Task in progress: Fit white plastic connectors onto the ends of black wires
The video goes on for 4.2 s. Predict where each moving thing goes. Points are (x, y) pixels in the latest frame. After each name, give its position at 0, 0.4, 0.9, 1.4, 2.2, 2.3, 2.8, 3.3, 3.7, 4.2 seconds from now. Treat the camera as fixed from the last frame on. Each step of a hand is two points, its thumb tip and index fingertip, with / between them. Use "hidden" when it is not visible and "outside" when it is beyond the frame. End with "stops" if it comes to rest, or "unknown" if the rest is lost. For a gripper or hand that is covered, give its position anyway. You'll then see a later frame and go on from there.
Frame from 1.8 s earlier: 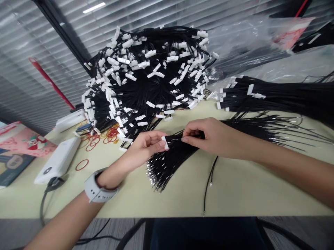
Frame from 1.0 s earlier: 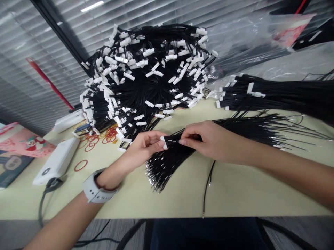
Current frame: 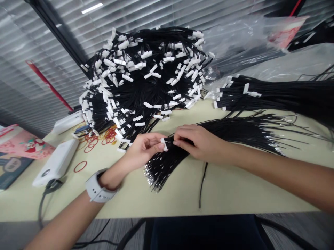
right hand: (175, 141)/(180, 147) (176, 134)/(177, 136) (179, 139)/(182, 146) (180, 140)/(181, 146) (178, 142)/(178, 147) (178, 142)/(179, 147) (177, 142)/(171, 138) (177, 142)/(172, 137) (177, 146)/(173, 137) (175, 144)/(173, 142)

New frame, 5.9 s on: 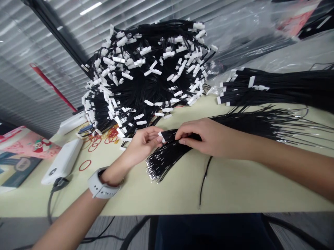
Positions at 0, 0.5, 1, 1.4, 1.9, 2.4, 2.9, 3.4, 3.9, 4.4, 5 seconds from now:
right hand: (183, 140)/(182, 145) (183, 135)/(183, 139) (182, 136)/(183, 140) (183, 137)/(185, 142) (183, 137)/(186, 143) (182, 137)/(185, 143) (182, 137)/(183, 142) (180, 138)/(183, 144) (180, 138)/(183, 144) (176, 140)/(180, 144) (175, 139)/(179, 143)

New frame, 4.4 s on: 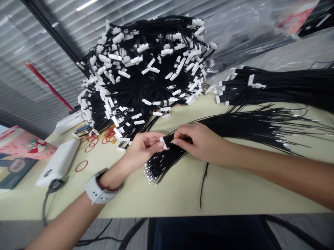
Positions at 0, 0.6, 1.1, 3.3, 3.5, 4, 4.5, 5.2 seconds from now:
black wire harness with white connectors: (170, 141) (168, 138) (167, 135) hidden outside (328, 73) outside outside
left hand: (168, 144)/(169, 138) (167, 141)/(169, 136) (162, 136)/(163, 132) (198, 133)/(201, 119) (198, 133)/(199, 121) (193, 134)/(195, 124) (192, 134)/(195, 126) (192, 134)/(195, 127)
right hand: (174, 140)/(179, 144) (173, 139)/(177, 144) (176, 139)/(176, 137) unknown

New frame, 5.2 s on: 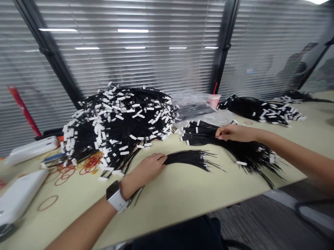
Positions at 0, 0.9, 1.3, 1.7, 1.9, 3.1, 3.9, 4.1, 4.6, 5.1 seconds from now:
black wire harness with white connectors: hidden hidden hidden hidden hidden (195, 102) (154, 160) (157, 160) stops
right hand: (218, 138)/(218, 139) (151, 118)/(152, 119) (133, 104)/(139, 110) (139, 97)/(142, 92) (126, 96)/(125, 93) (151, 106)/(155, 112) (141, 181)/(140, 183) (145, 190)/(146, 192) (151, 168)/(149, 172) (153, 163)/(153, 166)

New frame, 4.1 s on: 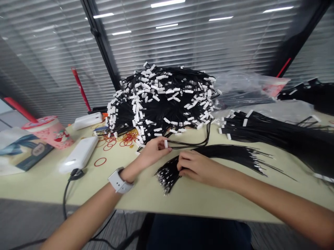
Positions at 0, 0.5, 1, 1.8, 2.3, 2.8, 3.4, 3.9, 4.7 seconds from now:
left hand: (172, 149)/(171, 144) (172, 148)/(175, 144) (173, 148)/(178, 145) (176, 149)/(180, 146) (178, 150)/(180, 146) (180, 149)/(181, 147) (180, 146)/(180, 146) (183, 150)/(182, 150) (182, 148)/(182, 149)
right hand: (180, 172)/(180, 174) (186, 152)/(184, 156) (188, 148)/(187, 151) (188, 150)/(189, 155) (190, 149)/(189, 154) (188, 148)/(187, 152) (189, 147)/(188, 151) (187, 148)/(186, 152) (187, 148)/(185, 152)

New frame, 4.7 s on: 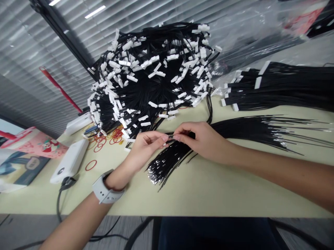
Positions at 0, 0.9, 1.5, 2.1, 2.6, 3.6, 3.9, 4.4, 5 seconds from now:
left hand: (170, 137)/(170, 139) (170, 138)/(172, 142) (169, 137)/(170, 139) (170, 140)/(170, 140) (170, 139)/(170, 140) (169, 136)/(171, 132) (167, 139)/(167, 131) (169, 141)/(170, 135) (170, 142)/(170, 137)

